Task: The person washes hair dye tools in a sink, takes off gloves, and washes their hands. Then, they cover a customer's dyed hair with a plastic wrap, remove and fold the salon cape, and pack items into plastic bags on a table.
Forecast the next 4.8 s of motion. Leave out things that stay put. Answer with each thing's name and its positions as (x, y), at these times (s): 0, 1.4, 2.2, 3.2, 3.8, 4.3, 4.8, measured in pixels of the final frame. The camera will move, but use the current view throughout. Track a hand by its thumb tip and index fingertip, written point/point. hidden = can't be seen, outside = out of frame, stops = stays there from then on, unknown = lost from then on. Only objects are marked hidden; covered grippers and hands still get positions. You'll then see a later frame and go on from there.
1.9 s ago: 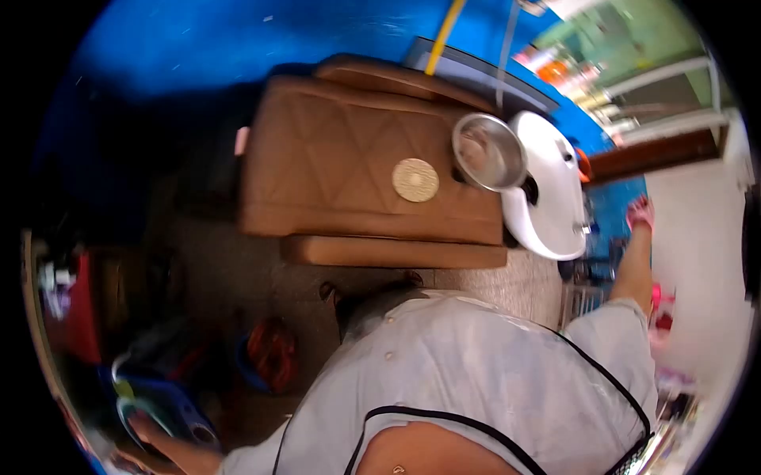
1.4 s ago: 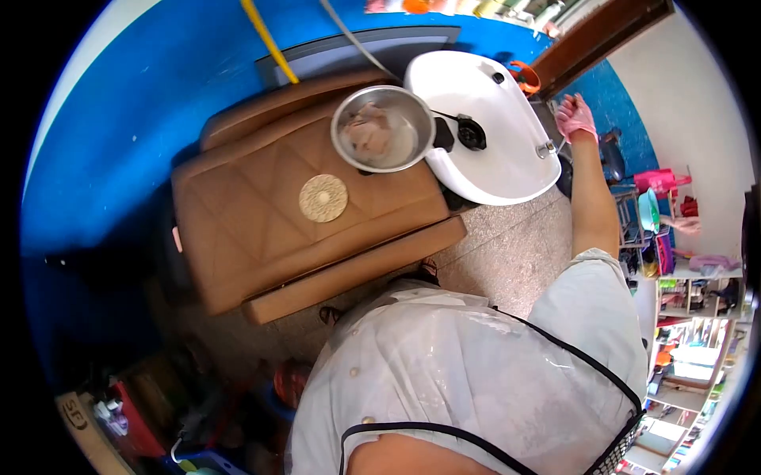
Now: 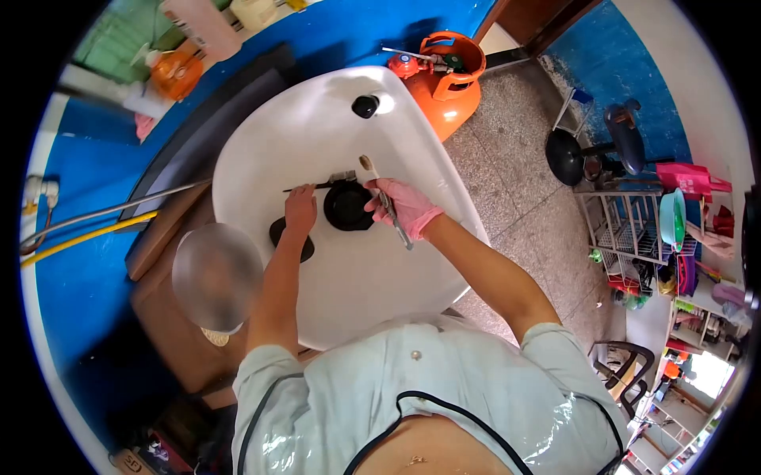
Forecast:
black tint brush with comb: (331, 182) (348, 154) (337, 146) stops
white-handled cleaning toothbrush: (386, 203) (363, 146) (354, 151) (357, 137) (353, 138) (353, 137) (344, 156)
pink rubber glove: (405, 207) (374, 151) (365, 163) (371, 148) (368, 150) (369, 153) (360, 168)
left hand: (313, 198)/(314, 186) (341, 164)/(347, 164) (332, 157)/(335, 155) (335, 157)/(340, 152) (333, 158)/(337, 150) (326, 156)/(327, 152) (337, 156)/(338, 151)
right hand: (381, 184)/(371, 189) (355, 146)/(349, 137) (349, 145)/(343, 140) (353, 142)/(346, 133) (349, 143)/(341, 134) (355, 139)/(349, 125) (346, 147)/(341, 139)

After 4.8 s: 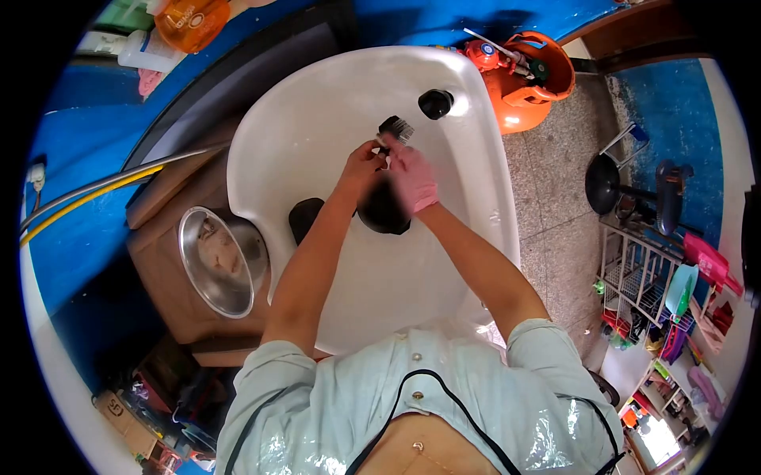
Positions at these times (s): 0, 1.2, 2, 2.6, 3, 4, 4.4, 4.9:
white-handled cleaning toothbrush: (396, 158) (417, 141) (408, 150) (404, 145) (410, 147) (407, 149) (416, 138) (419, 135)
pink rubber glove: (413, 178) (432, 162) (420, 171) (419, 164) (421, 165) (424, 148) (425, 155) (427, 148)
left hand: (386, 155)/(388, 146) (384, 145)/(386, 150) (383, 143)/(386, 150) (388, 150)/(395, 146) (388, 147)/(392, 134) (376, 144)/(374, 135) (397, 153)/(396, 147) (392, 128)/(400, 139)
right hand: (402, 149)/(396, 135) (410, 144)/(406, 124) (404, 142)/(399, 129) (399, 137)/(397, 125) (400, 140)/(398, 127) (414, 117)/(408, 117) (405, 131)/(417, 124) (405, 126)/(410, 121)

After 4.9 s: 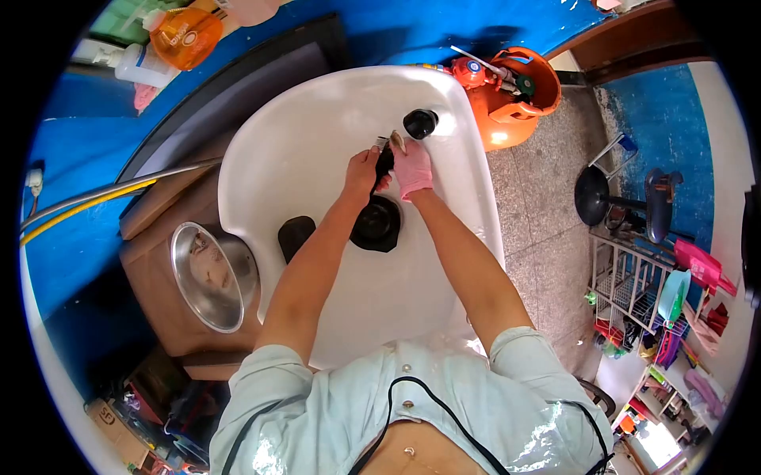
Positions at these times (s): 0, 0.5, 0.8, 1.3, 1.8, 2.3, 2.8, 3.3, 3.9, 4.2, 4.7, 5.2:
black dye mixing bowl: (375, 223) (375, 223) (375, 223) (375, 223) (375, 223) (375, 223) (370, 191) (376, 162) (366, 165) (367, 166) (342, 174) (366, 140)
black tint brush with comb: (383, 160) (380, 161) (395, 146) (391, 160) (380, 167) (381, 159) (395, 159) (390, 158) (374, 162) (375, 161) (381, 115) (404, 166)
white-handled cleaning toothbrush: (404, 154) (399, 153) (411, 152) (411, 168) (392, 178) (410, 193) (418, 198) (407, 200) (381, 188) (395, 181) (390, 148) (423, 206)
pink rubber glove: (413, 167) (408, 166) (417, 170) (418, 174) (403, 167) (413, 191) (422, 201) (409, 190) (396, 192) (409, 185) (402, 160) (431, 220)
left hand: (378, 148)/(385, 159) (377, 139)/(381, 138) (389, 135)/(393, 126) (391, 133)/(401, 135) (376, 146)/(384, 147) (347, 180)/(338, 177) (359, 206)/(355, 210) (364, 161)/(358, 155) (351, 159)/(347, 154) (350, 158)/(347, 154) (324, 184)/(332, 186) (373, 158)/(381, 150)
right hand: (391, 145)/(396, 140) (390, 145)/(397, 134) (399, 142)/(405, 134) (396, 145)/(398, 141) (380, 137)/(377, 150) (382, 180)/(384, 182) (399, 185)/(400, 163) (383, 176)/(385, 175) (380, 186)/(374, 158) (386, 181)/(383, 165) (386, 141)/(390, 128) (406, 195)/(407, 177)

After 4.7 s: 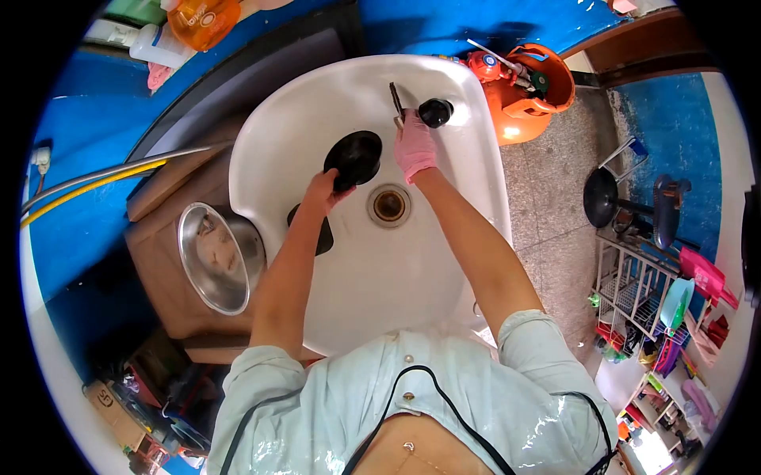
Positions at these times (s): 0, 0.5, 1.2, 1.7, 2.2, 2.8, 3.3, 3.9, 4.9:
black dye mixing bowl: (353, 159) (380, 127) (356, 184) (348, 235) (341, 293) (362, 345) (271, 382) (240, 445) (176, 450)
black tint brush with comb: (396, 102) (417, 153) (398, 151) (444, 214) (379, 185) (396, 244) (332, 262) (178, 441) (148, 388)
white-handled cleaning toothbrush: (403, 135) (437, 194) (431, 188) (458, 249) (420, 194) (415, 210) (419, 227) (190, 411) (158, 371)
pink rubber glove: (415, 147) (442, 208) (436, 207) (453, 270) (438, 235) (427, 228) (390, 266) (185, 438) (150, 383)
left hand: (335, 169)/(343, 172) (385, 145)/(394, 138) (361, 195)/(342, 182) (349, 265)/(344, 246) (356, 316)/(331, 307) (369, 355)/(362, 352) (277, 398)/(275, 383) (249, 457)/(252, 450) (181, 452)/(179, 458)
right hand: (400, 128)/(404, 116) (419, 182)/(420, 164) (407, 181)/(404, 170) (437, 239)/(437, 226) (405, 220)/(393, 200) (405, 240)/(397, 233) (358, 271)/(352, 267) (184, 441)/(184, 439) (151, 388)/(152, 387)

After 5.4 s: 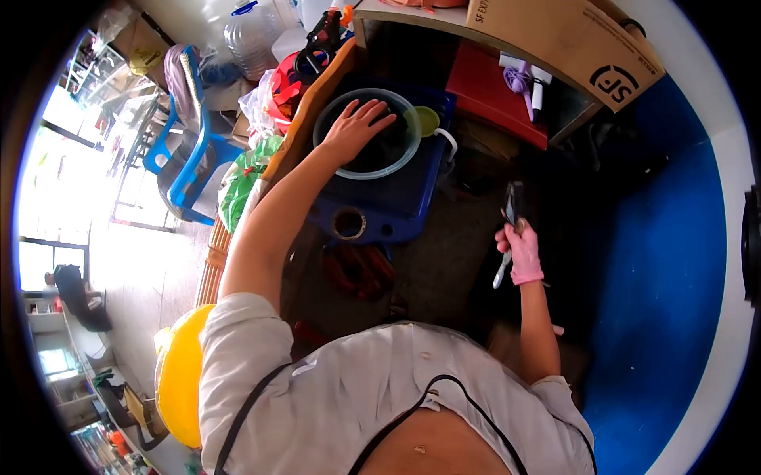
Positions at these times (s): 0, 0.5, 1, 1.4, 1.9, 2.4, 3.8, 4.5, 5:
black dye mixing bowl: (378, 138) (350, 140) (350, 140) (350, 140) hidden hidden hidden hidden hidden
black tint brush with comb: (512, 204) (350, 126) (333, 133) hidden hidden hidden hidden hidden hidden
white-handled cleaning toothbrush: (505, 255) (395, 156) (372, 147) (374, 140) (374, 140) hidden hidden hidden hidden
pink rubber glove: (522, 252) (380, 135) (355, 119) (307, 189) (220, 413) outside outside outside outside
left hand: (367, 133)/(389, 115) (278, 229)/(266, 199) (267, 274)/(248, 249) (270, 304)/(261, 289) (219, 420)/(220, 418) outside outside outside outside
right hand: (507, 225)/(503, 221) (360, 135)/(360, 139) (334, 127)/(338, 105) (283, 159)/(265, 176) (196, 406)/(202, 417) outside outside outside outside

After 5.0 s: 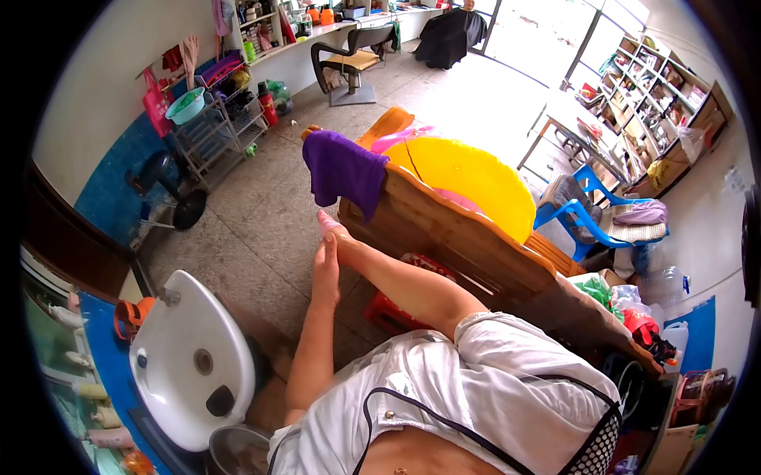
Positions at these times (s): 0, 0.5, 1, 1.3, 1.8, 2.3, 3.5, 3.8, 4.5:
pink rubber glove: (329, 224) (315, 231) (324, 237) (314, 244) (305, 258) (309, 264) (148, 343) (144, 332) (138, 335)
left hand: (328, 236)/(334, 230) (278, 234)/(307, 223) (294, 236)/(324, 224) (287, 237)/(320, 223) (272, 262)/(302, 238) (288, 275)/(294, 270) (144, 337)/(143, 338) (136, 332)/(131, 334) (169, 386)/(170, 385)
right hand: (330, 259)/(323, 233) (297, 232)/(307, 216) (312, 240)/(311, 232) (318, 263)/(312, 261) (315, 242)/(328, 235) (317, 239)/(317, 234) (250, 245)/(249, 247) (202, 256)/(201, 257) (163, 304)/(164, 299)

